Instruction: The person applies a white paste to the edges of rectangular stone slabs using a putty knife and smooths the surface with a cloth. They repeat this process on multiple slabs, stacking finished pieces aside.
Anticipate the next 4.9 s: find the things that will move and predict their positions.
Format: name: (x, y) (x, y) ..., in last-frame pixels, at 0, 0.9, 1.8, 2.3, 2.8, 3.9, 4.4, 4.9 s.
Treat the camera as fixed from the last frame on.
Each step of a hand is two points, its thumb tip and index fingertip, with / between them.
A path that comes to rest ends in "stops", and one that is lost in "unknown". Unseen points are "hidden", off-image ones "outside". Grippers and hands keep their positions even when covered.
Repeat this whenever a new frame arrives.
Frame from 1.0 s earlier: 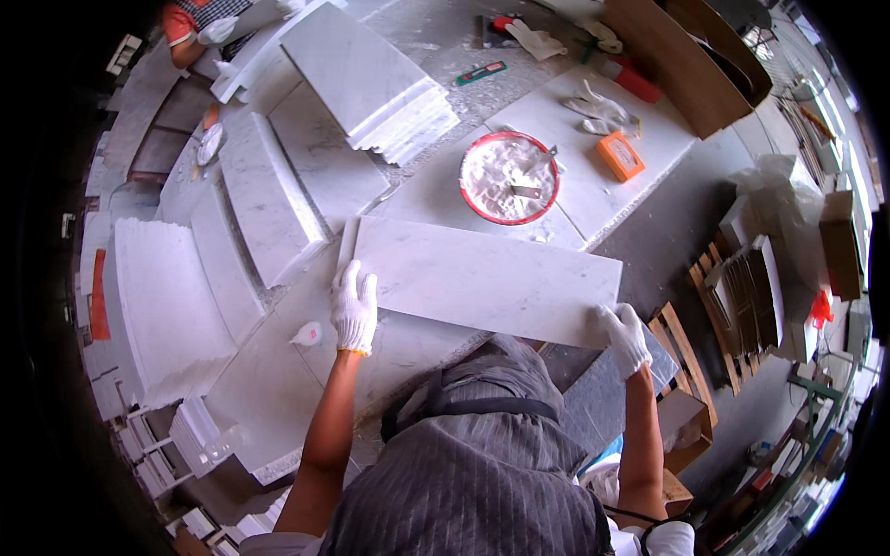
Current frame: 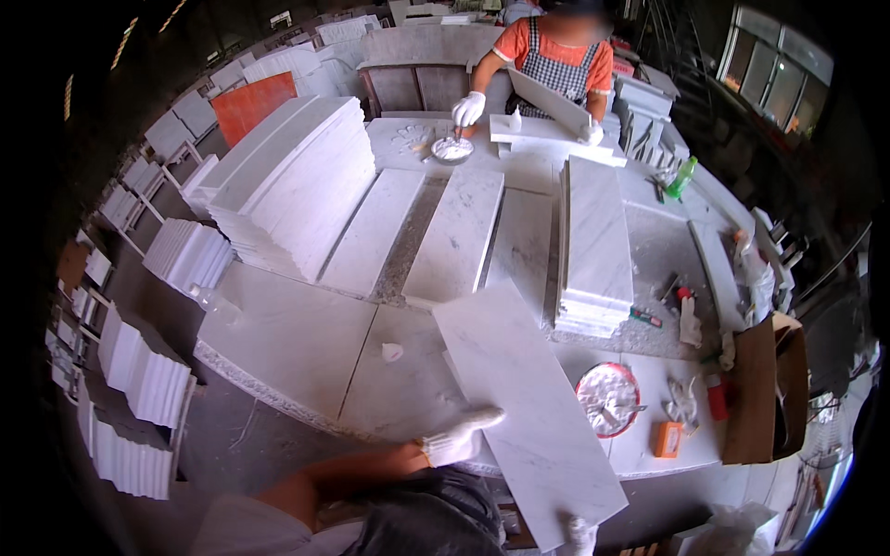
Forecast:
white rectangular marble slab: (528, 410) (371, 284) (371, 242) (376, 222) stops
left hand: (507, 413)/(516, 404) (307, 295)/(334, 299) (325, 285)/(331, 289) (333, 258)/(335, 266) (336, 263)/(341, 267) (340, 296)/(337, 275) (438, 427)/(446, 410) (516, 430)/(539, 406)
right hand: (587, 508)/(566, 492) (405, 294)/(403, 294) (405, 240)/(405, 258) (405, 220)/(405, 237) (388, 257)/(400, 273) (352, 309)/(356, 303) (514, 449)/(543, 436) (574, 511)/(581, 506)

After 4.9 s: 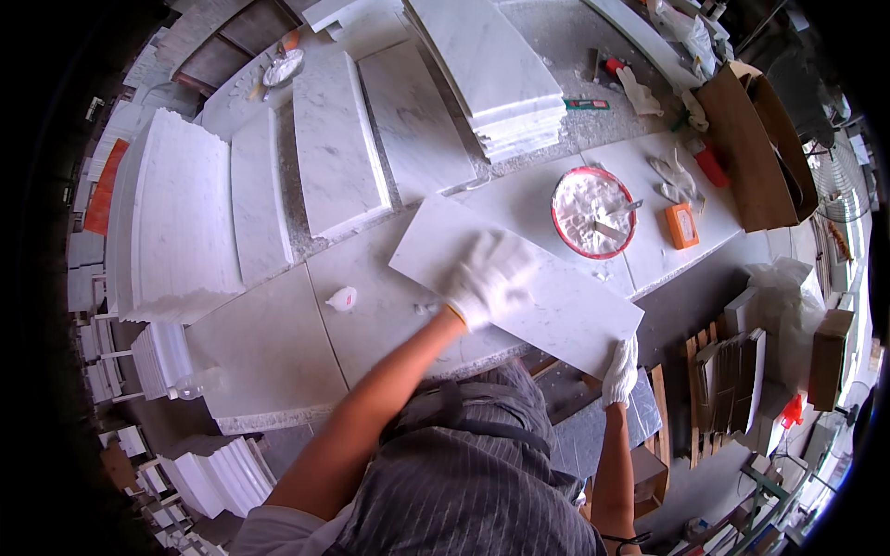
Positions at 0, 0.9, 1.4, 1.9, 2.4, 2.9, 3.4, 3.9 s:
metal putty knife: (608, 231) (608, 231) (608, 231) (608, 231) (605, 226) (603, 237) (587, 242) (587, 243)
small white glue bottle: (342, 299) (342, 299) (342, 299) (342, 299) (342, 299) (339, 298) (341, 302) (361, 300)
left hand: (515, 295)/(521, 256) (589, 330)/(596, 287) (571, 367)/(587, 323) (461, 329)/(449, 296) (364, 321)/(327, 321) (344, 296)/(334, 293) (346, 298)/(344, 295) (368, 299)/(365, 292)
right hand: (624, 342)/(627, 331) (633, 359)/(619, 347) (652, 348)/(656, 338) (551, 351)/(555, 331) (607, 234)/(614, 218) (626, 247)/(625, 238) (604, 249)/(603, 244) (605, 253)/(602, 247)

